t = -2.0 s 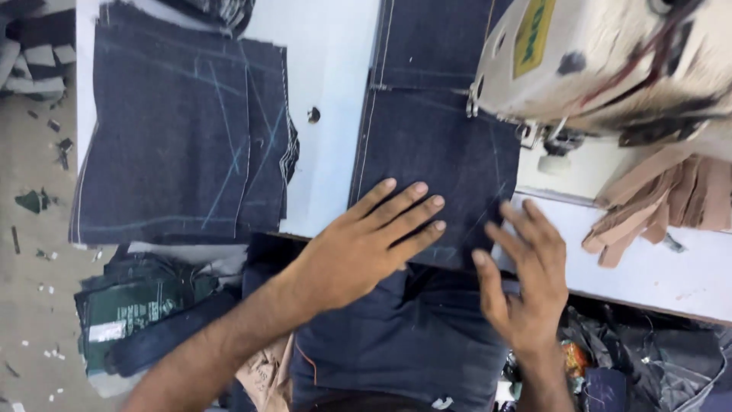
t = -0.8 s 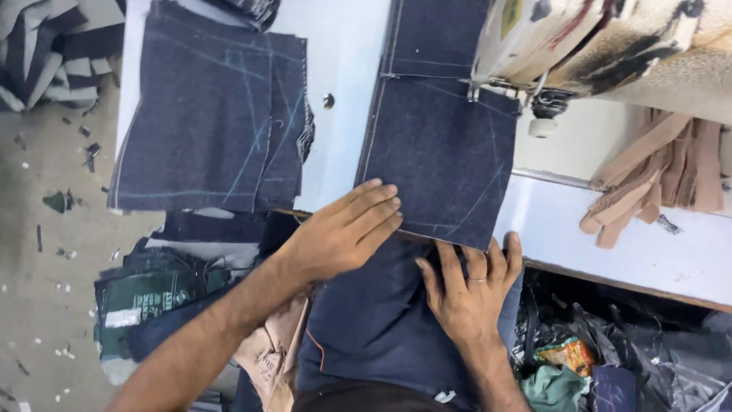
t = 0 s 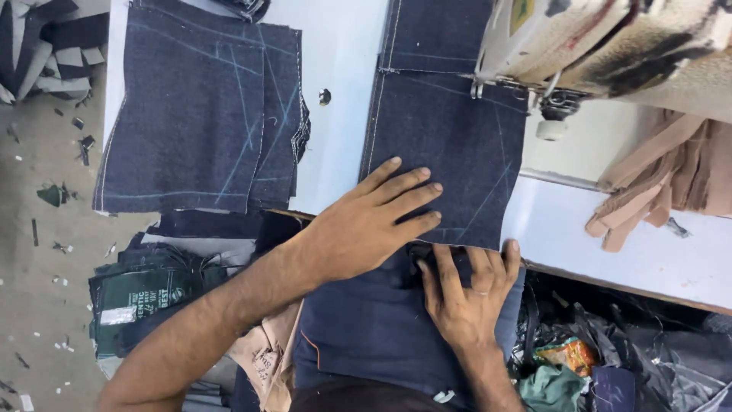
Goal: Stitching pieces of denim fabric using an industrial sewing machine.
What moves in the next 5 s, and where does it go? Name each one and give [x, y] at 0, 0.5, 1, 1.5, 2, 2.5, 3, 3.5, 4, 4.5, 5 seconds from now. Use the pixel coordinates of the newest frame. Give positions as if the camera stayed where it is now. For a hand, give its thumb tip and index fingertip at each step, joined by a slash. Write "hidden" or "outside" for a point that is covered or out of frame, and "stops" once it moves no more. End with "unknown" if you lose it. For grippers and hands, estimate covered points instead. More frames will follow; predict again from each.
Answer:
dark denim pocket piece: [444, 156] [442, 155] [438, 151] [440, 148] [441, 132] [448, 90] [465, 32] outside outside stops
left hand: [411, 235]/[433, 217] [419, 238]/[425, 226] [416, 239]/[423, 225] [420, 236]/[427, 223] [420, 224]/[434, 211] [431, 179]/[445, 168] [451, 131]/[459, 119] [458, 84]/[466, 68] [431, 198]/[440, 177] [433, 218]/[444, 196] [477, 214]/[500, 185]
right hand: [425, 264]/[439, 245] [426, 264]/[437, 244] [429, 269]/[441, 246] [443, 257]/[451, 230] [444, 251]/[456, 217] [454, 208]/[466, 173] [469, 155]/[485, 120] [474, 123]/[496, 109] [657, 154]/[688, 155] [699, 148]/[719, 139] [662, 146]/[692, 139]

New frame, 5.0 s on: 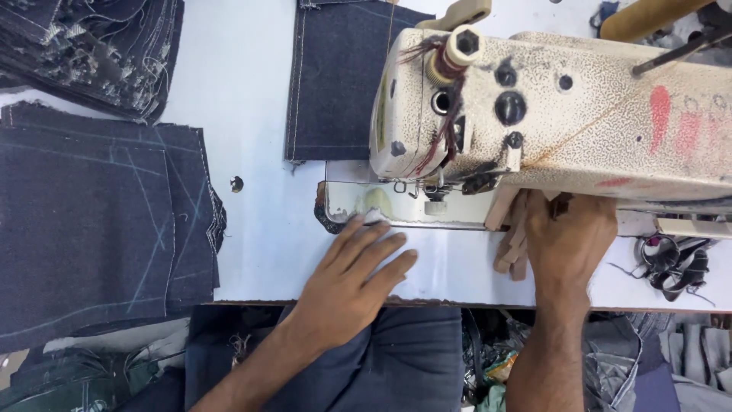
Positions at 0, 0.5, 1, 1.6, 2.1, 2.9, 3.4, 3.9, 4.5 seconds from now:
dark denim pocket piece: [74, 229] [74, 229] [74, 229] [74, 229] [90, 221] [313, 321] [353, 250] [356, 258] [361, 265]
tan fabric strip: hidden hidden [438, 248] [375, 268] [370, 247] [383, 201] hidden hidden hidden
left hand: [395, 279]/[408, 251] [505, 230]/[508, 185] [429, 229]/[433, 219] [382, 207]/[379, 172] [30, 185]/outside [224, 320]/[211, 289] [359, 243]/[365, 203] [384, 277]/[384, 220] [391, 283]/[386, 227]
right hand: [536, 192]/[555, 185] [527, 200]/[532, 186] [444, 267]/[446, 247] [381, 255]/[383, 219] [364, 262]/[377, 218] [377, 283]/[374, 227] [377, 287]/[384, 233] [377, 281]/[390, 229] [373, 287]/[387, 228]

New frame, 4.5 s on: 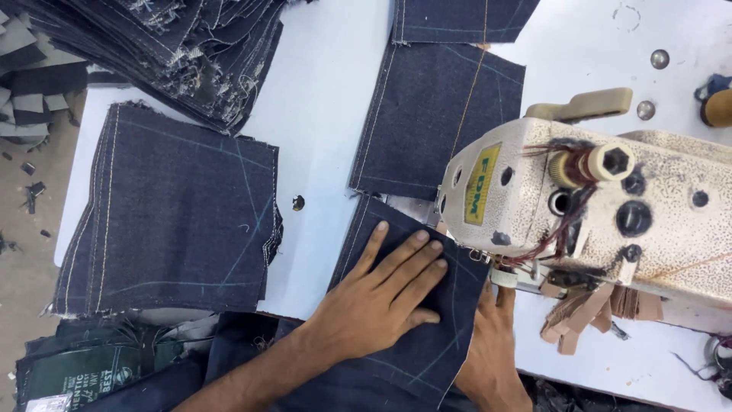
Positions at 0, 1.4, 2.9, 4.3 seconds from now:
dark denim pocket piece: [403, 298] [404, 284] [404, 268] [417, 256]
left hand: [436, 327]/[440, 269] [437, 294]/[435, 242] [426, 295]/[431, 240] [404, 336]/[411, 317]
right hand: [414, 325]/[437, 267] [482, 309]/[513, 277] [444, 274]/[447, 241] [385, 352]/[407, 325]

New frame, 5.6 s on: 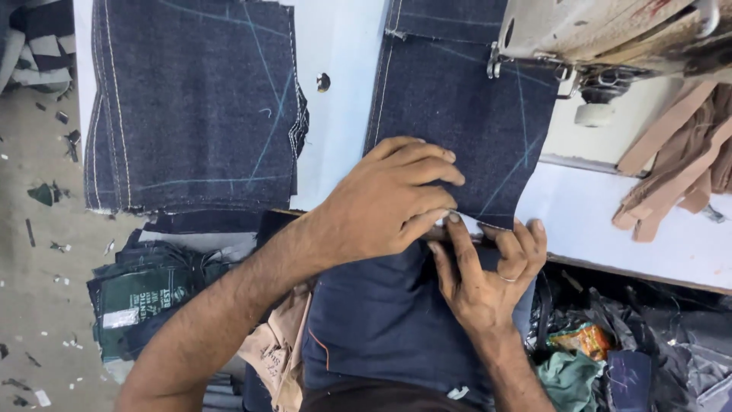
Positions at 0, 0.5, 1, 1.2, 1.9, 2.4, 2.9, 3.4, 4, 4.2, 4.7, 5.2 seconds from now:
dark denim pocket piece: [446, 16] [446, 16] [446, 16] [446, 16] [446, 16] [446, 16] hidden hidden outside outside outside outside
dark denim pocket piece: [457, 128] [457, 133] [462, 131] [457, 130] [462, 87] [468, 44] outside outside outside outside outside outside
left hand: [444, 215]/[446, 211] [425, 228]/[441, 208] [435, 246]/[450, 202] [433, 237]/[448, 200] [432, 188]/[456, 168] [447, 143]/[468, 123] [465, 98]/[485, 75] [479, 50]/[499, 28] outside outside outside unknown
right hand: [434, 243]/[454, 220] [440, 254]/[459, 237] [450, 241]/[471, 200] [455, 243]/[470, 199] [464, 211]/[481, 163] [473, 167]/[497, 116] [494, 127]/[525, 95] [512, 100]/[527, 43] [511, 156]/[543, 117] [515, 150]/[545, 115] [513, 165]/[544, 134] [583, 177]/[607, 151]

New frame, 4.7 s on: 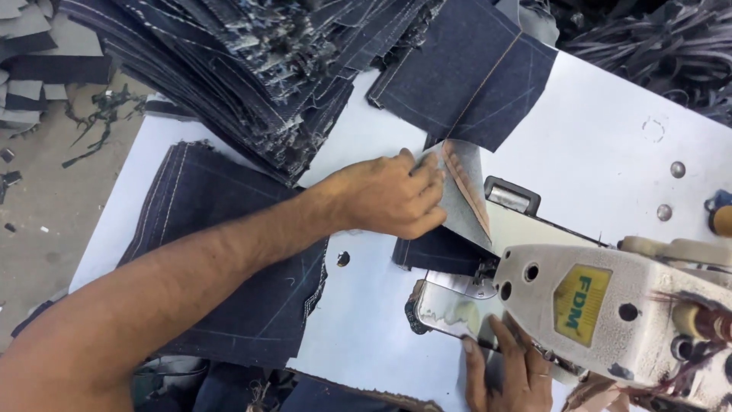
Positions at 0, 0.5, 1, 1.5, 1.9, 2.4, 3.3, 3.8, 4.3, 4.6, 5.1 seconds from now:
dark denim pocket piece: [448, 217] [493, 216] stops
right hand: [471, 345]/[497, 326] [524, 380]/[543, 369] [614, 341]/[627, 349] [624, 332]/[643, 338] [623, 333]/[634, 340] [637, 345]/[643, 355] [638, 350]/[624, 357] [632, 354]/[638, 359] [618, 356]/[639, 368] [613, 356]/[628, 357] [613, 352]/[624, 352]

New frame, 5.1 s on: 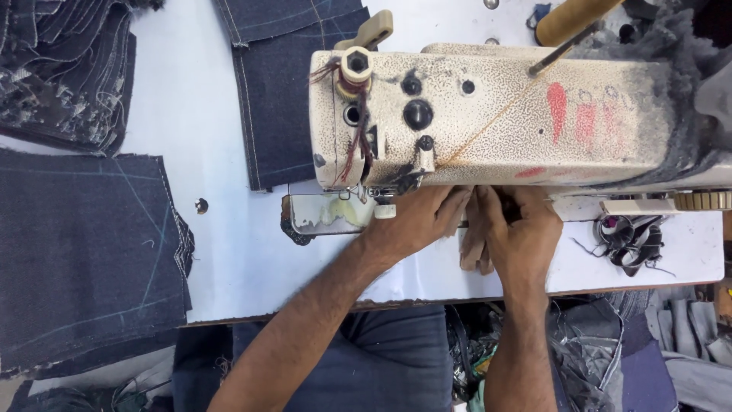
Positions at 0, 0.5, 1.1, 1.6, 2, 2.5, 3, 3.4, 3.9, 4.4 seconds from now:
tan fabric strip: hidden hidden hidden hidden hidden hidden [542, 225] [422, 296] [328, 273] [340, 286]
left hand: [466, 199]/[461, 183] [466, 198]/[460, 183] [465, 199]/[461, 185] [476, 209]/[489, 184] [481, 212]/[475, 180] [475, 199]/[471, 184] [472, 200]/[476, 180] [412, 263]/[409, 216] [321, 240]/[319, 206] [316, 258]/[320, 231]
right hand: [487, 190]/[500, 186] [490, 188]/[498, 190] [496, 190]/[497, 192] [502, 190]/[503, 193] [496, 192]/[496, 189] [490, 191]/[494, 188] [578, 212]/[569, 216] [450, 272]/[447, 271] [342, 260]/[352, 258] [333, 278]/[338, 244]

